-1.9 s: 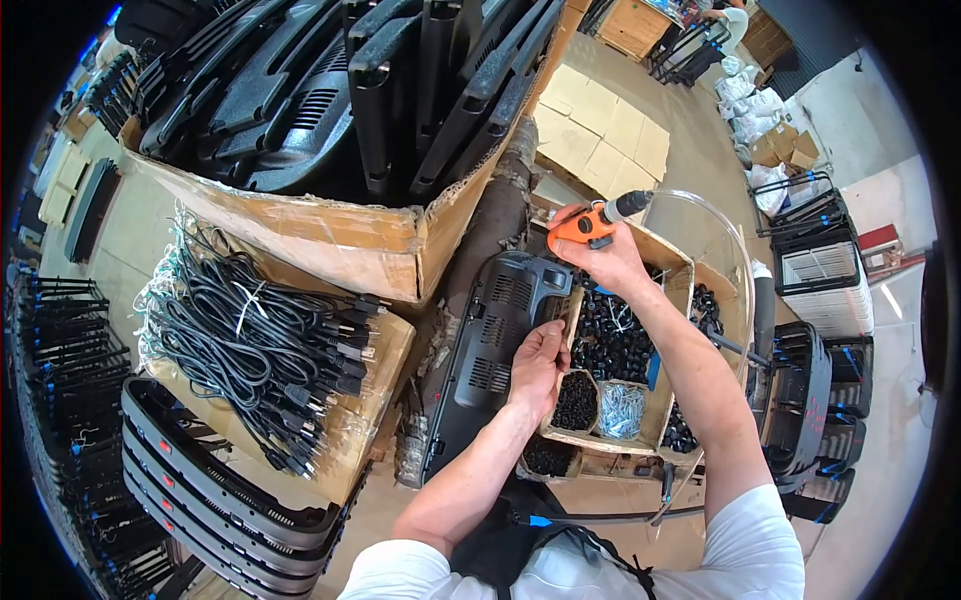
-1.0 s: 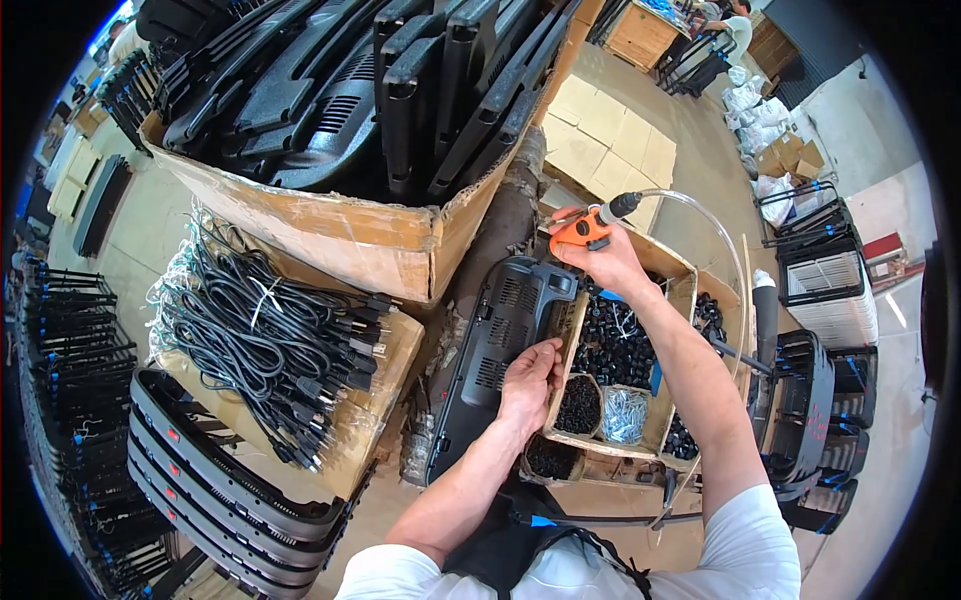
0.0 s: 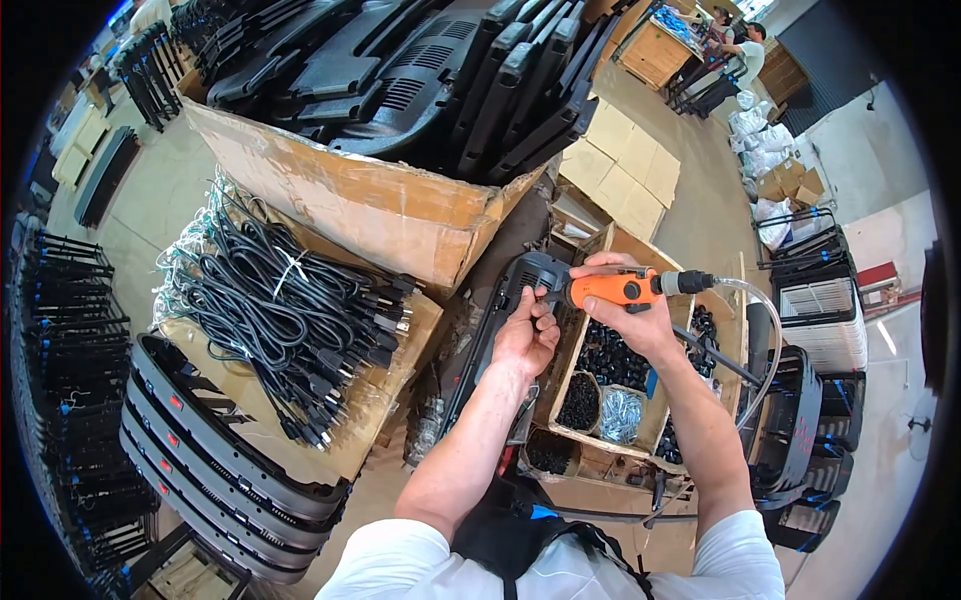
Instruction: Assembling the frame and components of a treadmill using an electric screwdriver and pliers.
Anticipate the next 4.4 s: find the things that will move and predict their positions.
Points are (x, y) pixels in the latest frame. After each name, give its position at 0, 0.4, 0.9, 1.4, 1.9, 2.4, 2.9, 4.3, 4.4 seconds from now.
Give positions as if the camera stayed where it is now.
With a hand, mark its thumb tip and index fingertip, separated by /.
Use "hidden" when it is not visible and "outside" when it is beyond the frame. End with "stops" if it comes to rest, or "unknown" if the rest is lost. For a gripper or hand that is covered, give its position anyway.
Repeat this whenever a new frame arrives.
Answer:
orange power screwdriver: (622, 288) (584, 258) (565, 253) (558, 253) (554, 251) (663, 340) (730, 529) (603, 464) (603, 464)
black treadmill frame with vented console: (493, 330) (493, 330) (493, 330) (493, 330) (493, 330) (493, 330) (493, 330) (507, 392) (515, 389)
left hand: (522, 289)/(540, 291) (529, 306)/(552, 304) (542, 351)/(561, 356) (548, 377)/(562, 374) (542, 406)/(554, 397) (521, 421)/(534, 420) (550, 437)/(548, 428) (569, 482)/(537, 483) (572, 482)/(541, 481)
right hand: (588, 305)/(590, 262) (548, 273)/(554, 236) (535, 269)/(538, 239) (527, 273)/(529, 250) (521, 275)/(523, 248) (632, 344)/(645, 305) (716, 524)/(730, 500) (599, 540)/(592, 537) (652, 557)/(645, 549)

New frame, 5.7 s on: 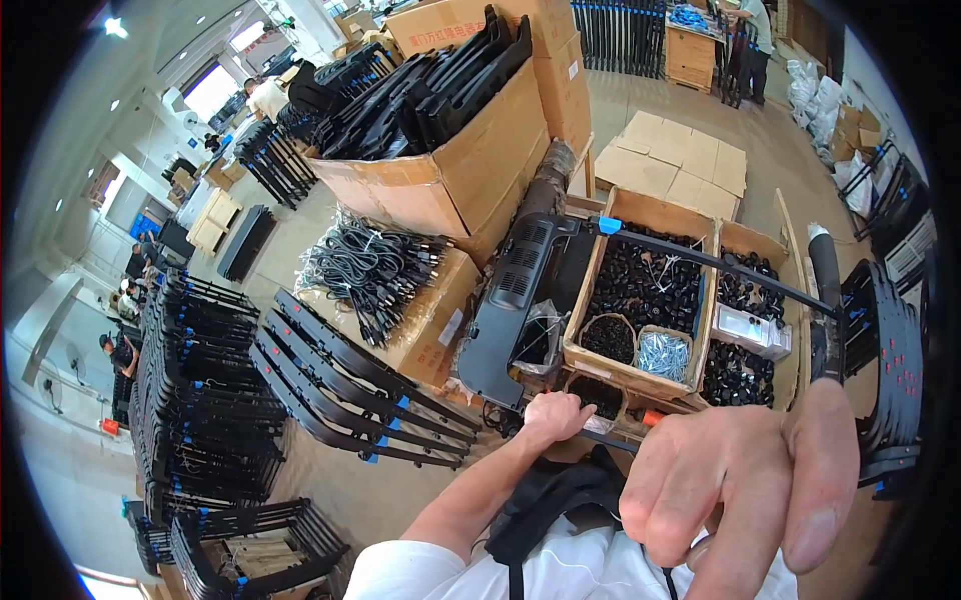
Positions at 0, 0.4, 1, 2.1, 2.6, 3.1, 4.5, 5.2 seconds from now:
black treadmill frame with vented console: (508, 297) (513, 299) (512, 302) (467, 292) (292, 289) (125, 403) (351, 404) (335, 398)
left hand: (593, 410)/(570, 414) (597, 409)/(575, 414) (594, 410)/(573, 420) (523, 419)/(544, 421) (425, 428)/(444, 423) (218, 453)/(232, 433) (306, 388)/(301, 381) (295, 402)/(323, 385)
right hand: (774, 597)/(805, 545) (607, 309)/(600, 305) (663, 238)/(675, 249) (610, 218)/(639, 225) (553, 82)/(595, 84) (172, 479)/(585, 315) (409, 489)/(419, 478) (503, 524)/(507, 527)

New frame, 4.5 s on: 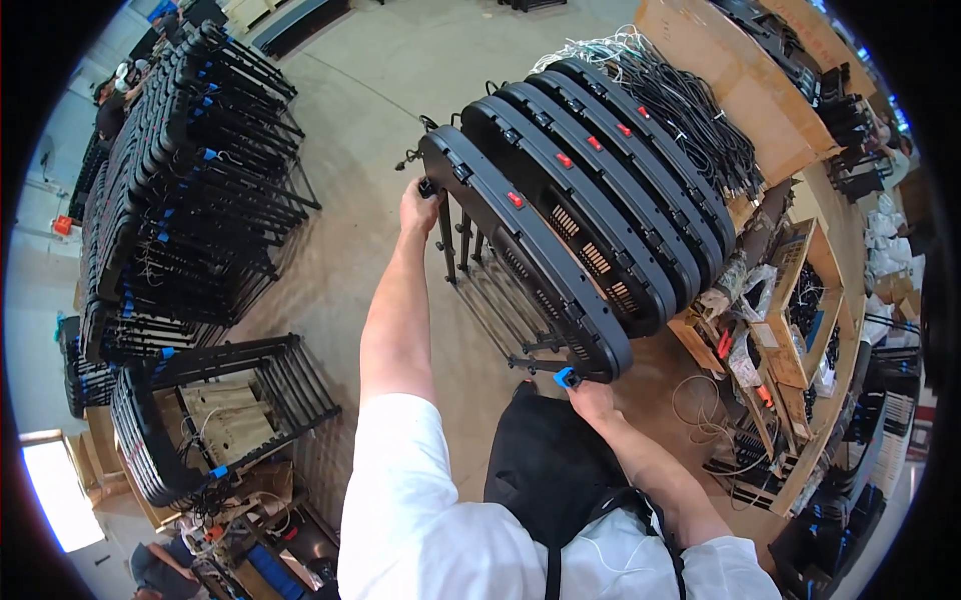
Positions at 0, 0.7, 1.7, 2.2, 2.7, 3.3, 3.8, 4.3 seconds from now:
black treadmill frame with vented console: (526, 247) (551, 240) (573, 259) (574, 267) (560, 263) stops
left hand: (444, 197)/(433, 182) (486, 218)/(535, 210) (505, 227)/(537, 218) (497, 236)/(530, 229) (524, 435)/(518, 442) (637, 383)/(626, 388) (712, 384)/(703, 383) (743, 413)/(729, 412)
right hand: (564, 381)/(571, 368) (620, 438)/(620, 442) (631, 447)/(627, 448) (632, 479)/(628, 479) (636, 486)/(632, 490) (661, 489)/(653, 490) (775, 514)/(769, 513) (830, 496)/(824, 501)

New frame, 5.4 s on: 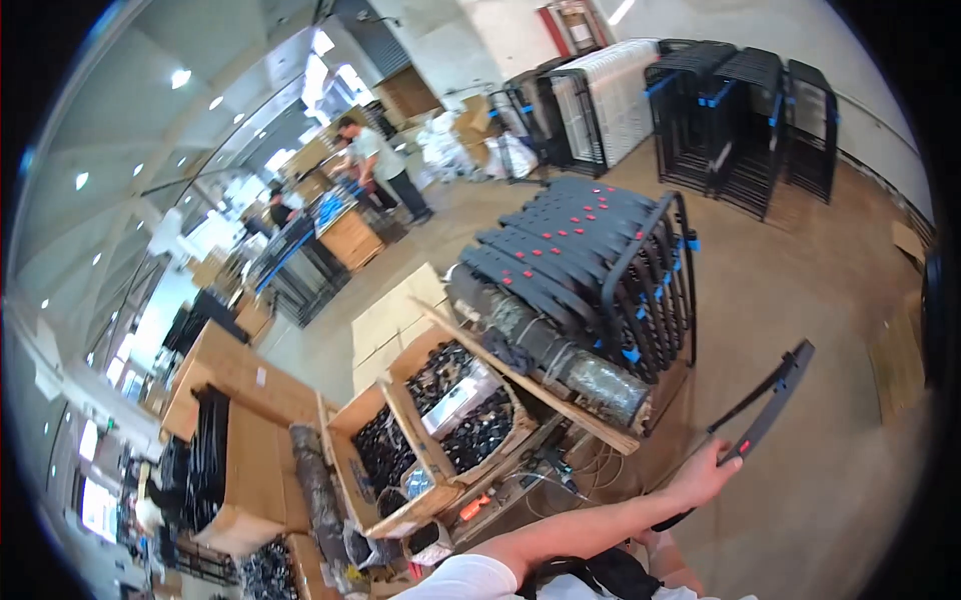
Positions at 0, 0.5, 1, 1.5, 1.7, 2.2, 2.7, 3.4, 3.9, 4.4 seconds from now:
black open treadmill frame with blue tape: (758, 423) (680, 426) (379, 472) (316, 553) (325, 553) (313, 543) stops
black pistol-grip air driver: (559, 465) (559, 465) (559, 465) (559, 465) (559, 465) (559, 465) (568, 450) (595, 472) (589, 385) (592, 383)
left hand: (741, 455)/(732, 448) (607, 511)/(593, 500) (380, 520)/(391, 524) (345, 569)/(355, 576) (347, 568)/(353, 573) (347, 577)/(340, 581) (326, 562)/(319, 559) (475, 451)/(486, 448) (580, 349)/(598, 353) (586, 361)/(597, 361)
right hand: (653, 495)/(639, 490) (643, 493)/(635, 490) (701, 435)/(694, 434) (481, 466)/(484, 462) (503, 465)/(506, 463) (514, 507)/(512, 502) (559, 464)/(573, 449) (595, 491)/(611, 487) (594, 395)/(607, 408) (593, 396)/(611, 402)

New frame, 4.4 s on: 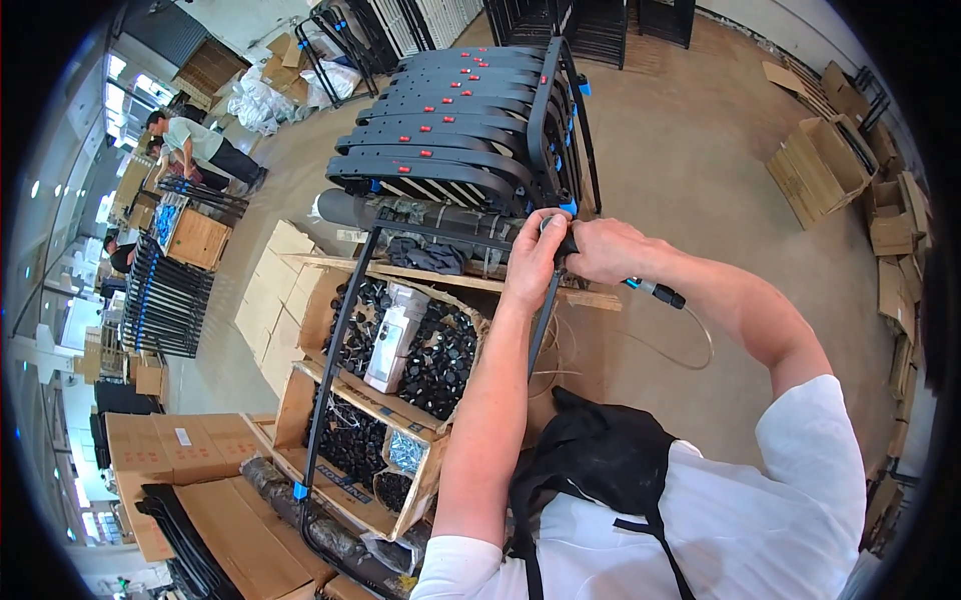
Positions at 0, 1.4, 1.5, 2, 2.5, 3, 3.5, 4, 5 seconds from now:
black pistol-grip air driver: (575, 243) (462, 218) (410, 211) (343, 200) (343, 200) (348, 201) (322, 232) (280, 378) (292, 373)
left hand: (560, 218)/(569, 217) (449, 186)/(459, 185) (399, 185)/(408, 185) (328, 188)/(335, 186) (327, 188)/(336, 187) (328, 188)/(338, 187) (306, 224)/(314, 220) (262, 366)/(270, 361) (275, 363)/(282, 358)
right hand: (577, 259)/(594, 259) (463, 239)/(487, 239) (420, 229)/(440, 227) (350, 214)/(364, 209) (356, 212)/(369, 211) (362, 216)/(372, 215) (336, 251)/(348, 243) (293, 383)/(304, 378) (308, 384)/(318, 375)

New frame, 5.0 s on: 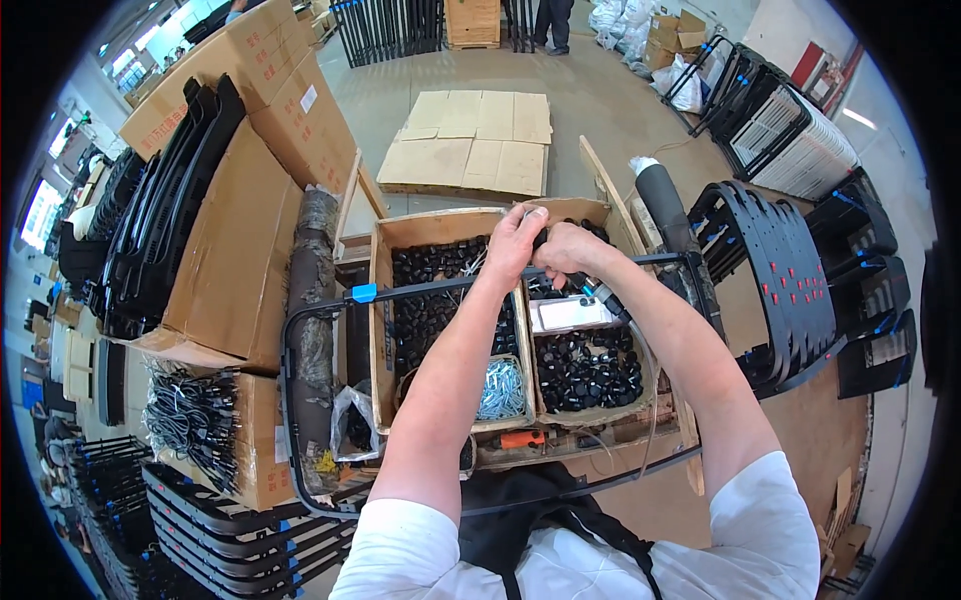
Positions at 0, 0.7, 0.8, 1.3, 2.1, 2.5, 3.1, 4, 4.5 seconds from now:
black pistol-grip air driver: (548, 243) (556, 240) (582, 280) (612, 497) (590, 520) (584, 522) (586, 519) (433, 421) (384, 371)
left hand: (542, 212)/(547, 217) (554, 209)/(560, 214) (583, 245)/(586, 250) (631, 475)/(632, 474) (596, 506)/(598, 501) (589, 507)/(592, 502) (595, 510)/(596, 503) (423, 400)/(436, 407) (377, 352)/(385, 363)
right hand: (538, 265)/(550, 270) (551, 262)/(562, 262) (569, 306)/(584, 309) (605, 511)/(627, 513) (585, 533)/(600, 525) (581, 537)/(595, 527) (584, 535)/(598, 519) (451, 459)/(448, 420) (390, 402)/(385, 362)

